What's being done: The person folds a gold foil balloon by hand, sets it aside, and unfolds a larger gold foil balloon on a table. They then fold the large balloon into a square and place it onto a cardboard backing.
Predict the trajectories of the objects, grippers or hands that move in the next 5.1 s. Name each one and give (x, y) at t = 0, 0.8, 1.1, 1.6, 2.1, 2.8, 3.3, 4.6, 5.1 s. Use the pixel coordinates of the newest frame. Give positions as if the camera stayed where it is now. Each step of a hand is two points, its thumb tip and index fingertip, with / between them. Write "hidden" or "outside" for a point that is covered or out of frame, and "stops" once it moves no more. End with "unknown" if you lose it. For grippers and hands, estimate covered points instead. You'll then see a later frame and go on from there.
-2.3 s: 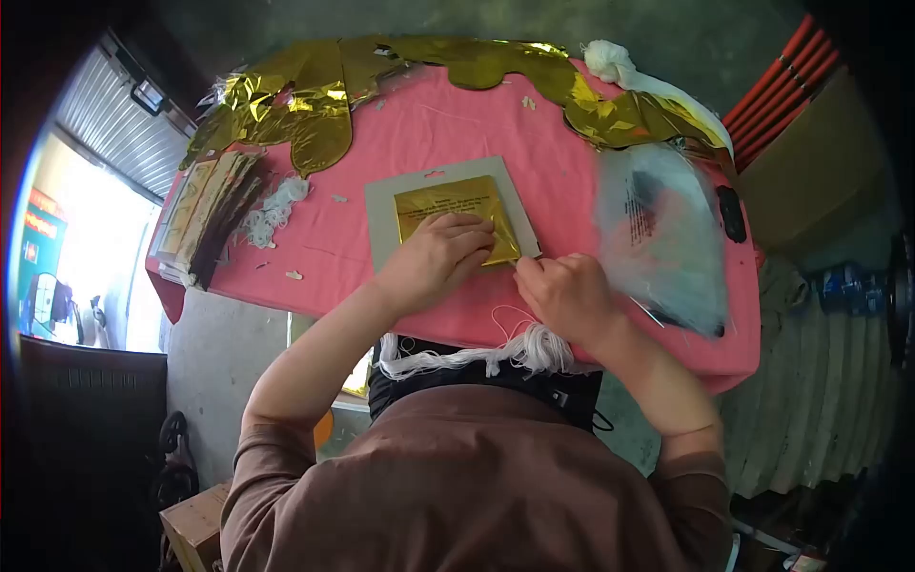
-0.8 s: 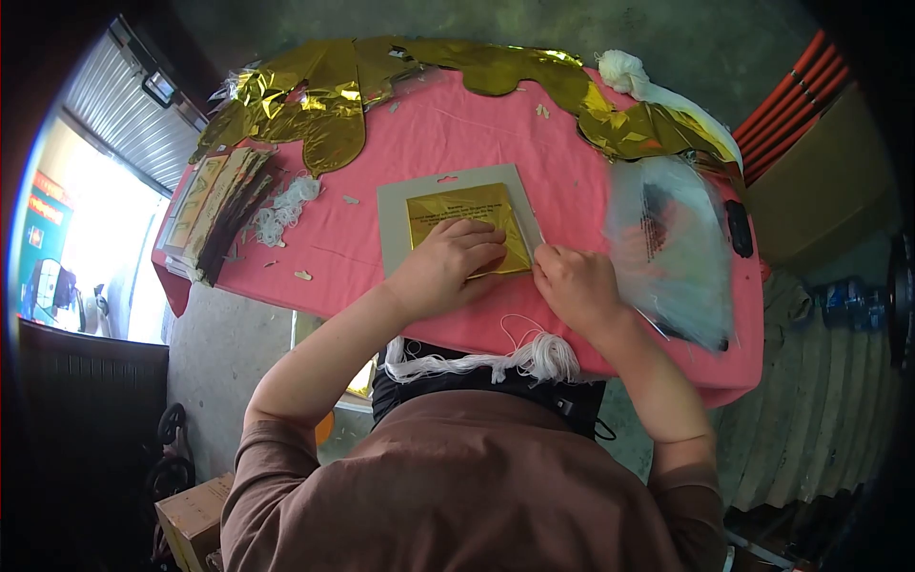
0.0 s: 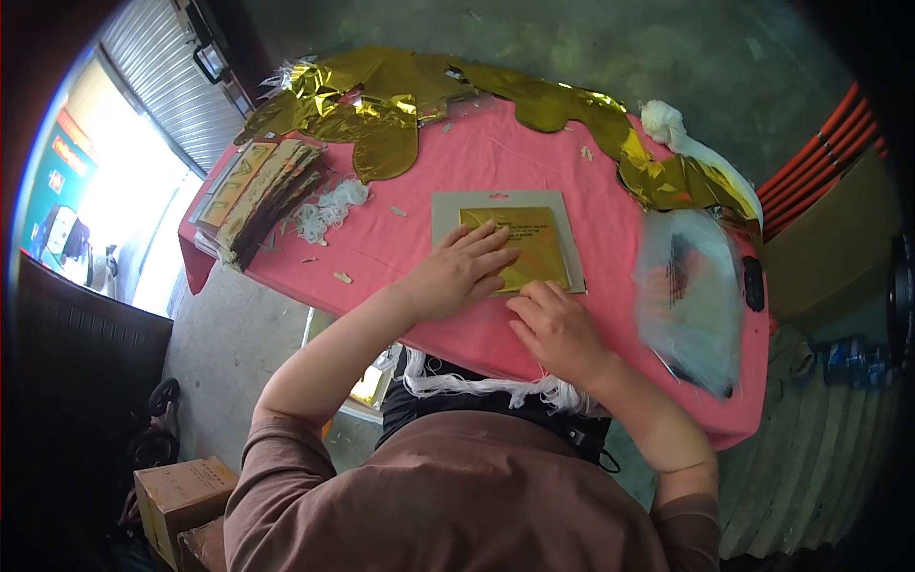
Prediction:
packaged gold balloon with cardboard backing: (508, 245) (507, 243) (509, 243) (517, 256) (499, 270) (489, 264) (482, 264) (354, 282) (335, 388)
left hand: (496, 284)/(511, 251) (498, 287)/(514, 251) (500, 288)/(514, 252) (479, 329)/(493, 296) (445, 332)/(447, 319) (446, 307)/(439, 303) (428, 303)/(409, 280) (296, 301)/(317, 282) (311, 392)/(317, 387)
right hand: (515, 325)/(514, 310) (510, 324)/(507, 316) (660, 340)/(657, 338) (613, 334)/(607, 320) (601, 347)/(591, 324) (570, 302)/(575, 310) (564, 300)/(586, 301) (557, 302)/(546, 293) (568, 271)/(558, 276)

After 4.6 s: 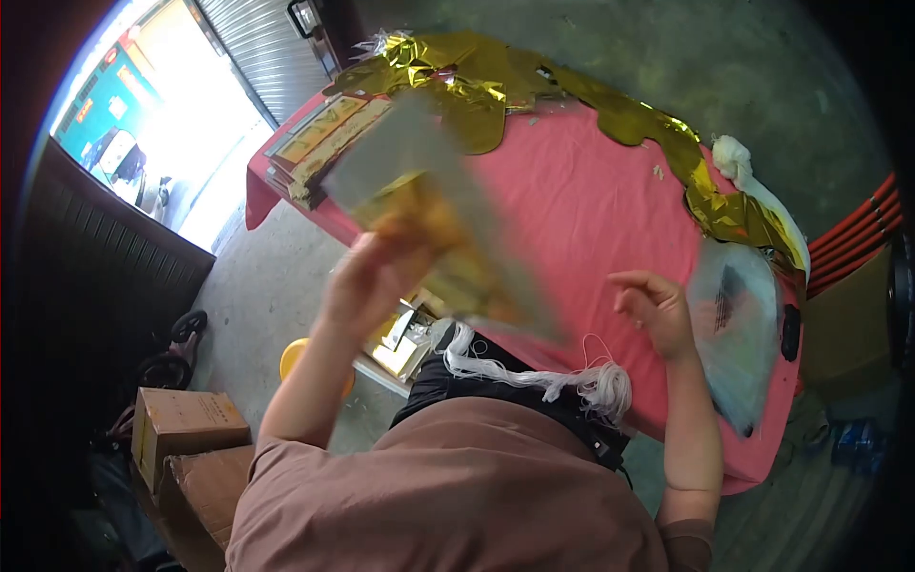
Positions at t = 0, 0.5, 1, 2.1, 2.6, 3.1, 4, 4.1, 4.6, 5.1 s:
packaged gold balloon with cardboard backing: (436, 229) (368, 351) (395, 350) hidden hidden hidden hidden hidden hidden hidden
gold foil letter A balloon: (440, 79) (440, 79) (440, 79) (441, 77) (455, 65) outside (532, 140) (540, 158) (577, 179) (595, 187)
left hand: (371, 236)/(396, 224) (343, 349)/(351, 345) (389, 303)/(396, 305) (472, 127)/(463, 130) (451, 16)/(447, 20) outside (450, 103)/(442, 78) (416, 82)/(407, 66) (504, 128)/(497, 98) (571, 109)/(576, 97)
right hand: (616, 295)/(607, 285) (629, 272)/(618, 276) (622, 273)/(613, 275) (533, 189)/(535, 170) (475, 142)/(480, 125) (484, 137)/(492, 116) (611, 193)/(606, 180) (631, 212)/(625, 196) (579, 209)/(588, 169) (568, 234)/(577, 195)

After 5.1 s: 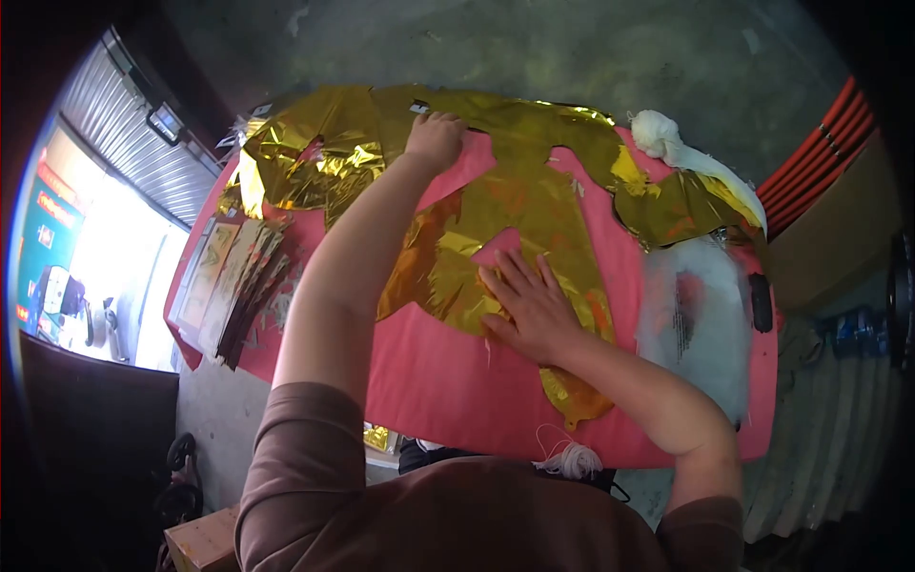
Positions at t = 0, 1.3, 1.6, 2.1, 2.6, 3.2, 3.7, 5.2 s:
gold foil letter A balloon: (508, 240) (507, 236) (507, 243) (507, 243) (507, 243) (512, 248) (499, 284) (485, 303)
gold foil letter F balloon: (515, 123) (528, 119) (545, 140) (558, 112) (662, 113) (683, 95) (507, 264) (486, 302)
left hand: (458, 145)/(461, 128) (529, 84)/(523, 75) (543, 141)/(559, 128) (488, 164)/(490, 145) (484, 160)/(480, 135) (506, 220)/(513, 183) (461, 305)/(461, 258) (425, 315)/(430, 268)
right hand: (490, 317)/(488, 266) (489, 300)/(492, 252) (556, 172)/(573, 144) (608, 116)/(595, 102) (766, 77)/(752, 74) (701, 98)/(693, 90) (563, 319)/(526, 301) (449, 315)/(462, 258)

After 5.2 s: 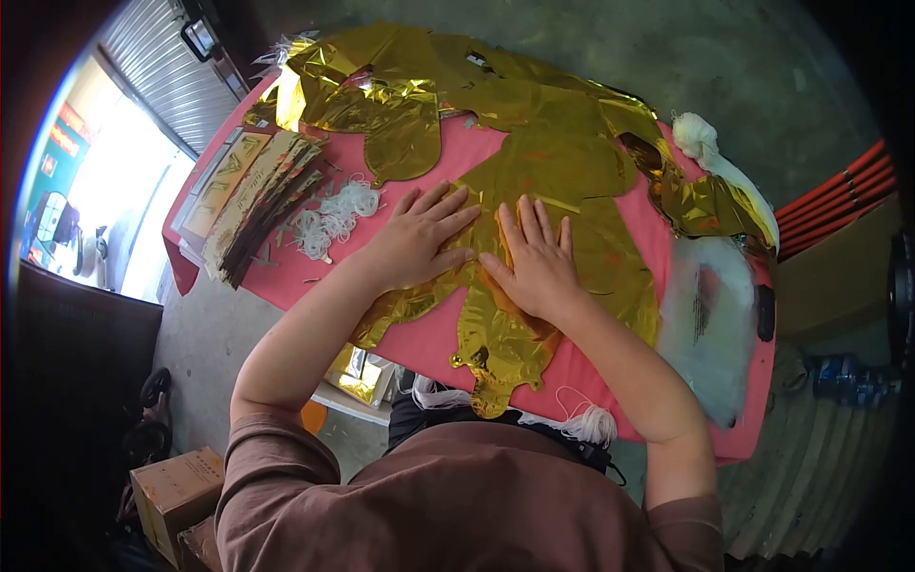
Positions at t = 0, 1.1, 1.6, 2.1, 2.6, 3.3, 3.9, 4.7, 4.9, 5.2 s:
gold foil letter F balloon: (529, 250) (529, 249) (537, 252) (542, 236) (538, 227) (537, 251) stops
left hand: (463, 254)/(477, 206) (479, 211)/(488, 180) (529, 185)/(535, 172) stops
right hand: (487, 258)/(509, 204) (485, 265)/(512, 211) (485, 262)/(516, 208) (621, 179)/(631, 162) (644, 153)/(656, 134) (542, 121)/(567, 96) (656, 206)/(668, 203) (680, 190)/(684, 193) (668, 203)/(667, 204) (659, 203)/(664, 206)

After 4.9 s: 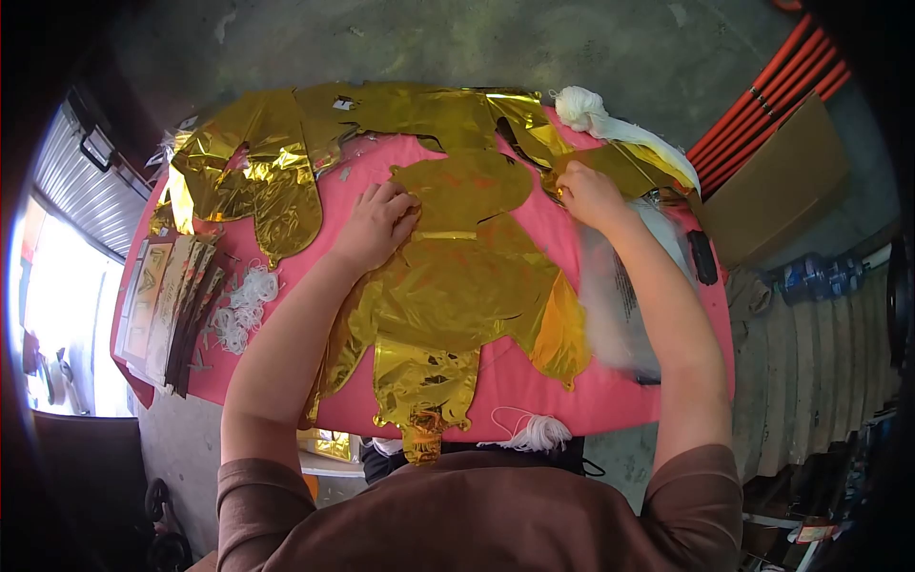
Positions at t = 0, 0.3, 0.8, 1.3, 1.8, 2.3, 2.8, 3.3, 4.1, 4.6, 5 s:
gold foil letter L balloon: (622, 172) (620, 171) (627, 171) (620, 172) (598, 182) (604, 177) (758, 112) (664, 9) (447, 280) (450, 268) (445, 269)
right hand: (562, 188)/(562, 188) (555, 190)/(561, 191) (558, 187)/(565, 190) (554, 192)/(562, 191) (574, 168)/(588, 167) (622, 152)/(620, 140) (813, 54)/(815, 68) outside (447, 403)/(435, 388) (433, 297)/(435, 243) (415, 298)/(414, 238)

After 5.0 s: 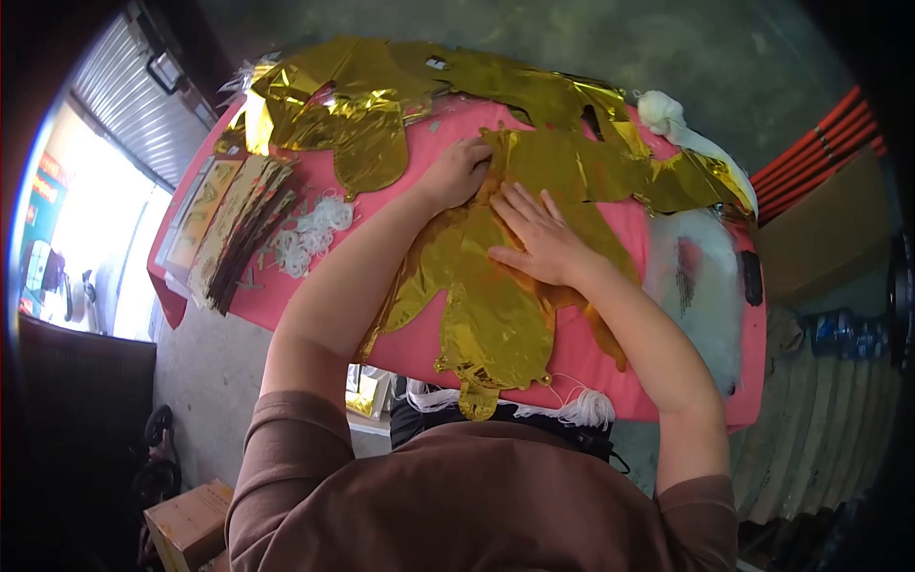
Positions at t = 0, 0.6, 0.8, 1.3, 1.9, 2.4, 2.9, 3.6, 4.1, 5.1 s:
gold foil letter L balloon: (522, 233) (516, 232) (523, 234) (513, 234) (514, 232) (509, 234) (504, 234) (499, 231) (510, 236) (502, 234)
left hand: (482, 169)/(488, 158) (484, 169)/(492, 152) (487, 169)/(496, 155) (480, 169)/(490, 155) (470, 162)/(478, 151) (462, 179)/(471, 166) (463, 178)/(469, 166) (460, 173)/(468, 156) (477, 406)/(497, 373) (466, 376)/(469, 349)

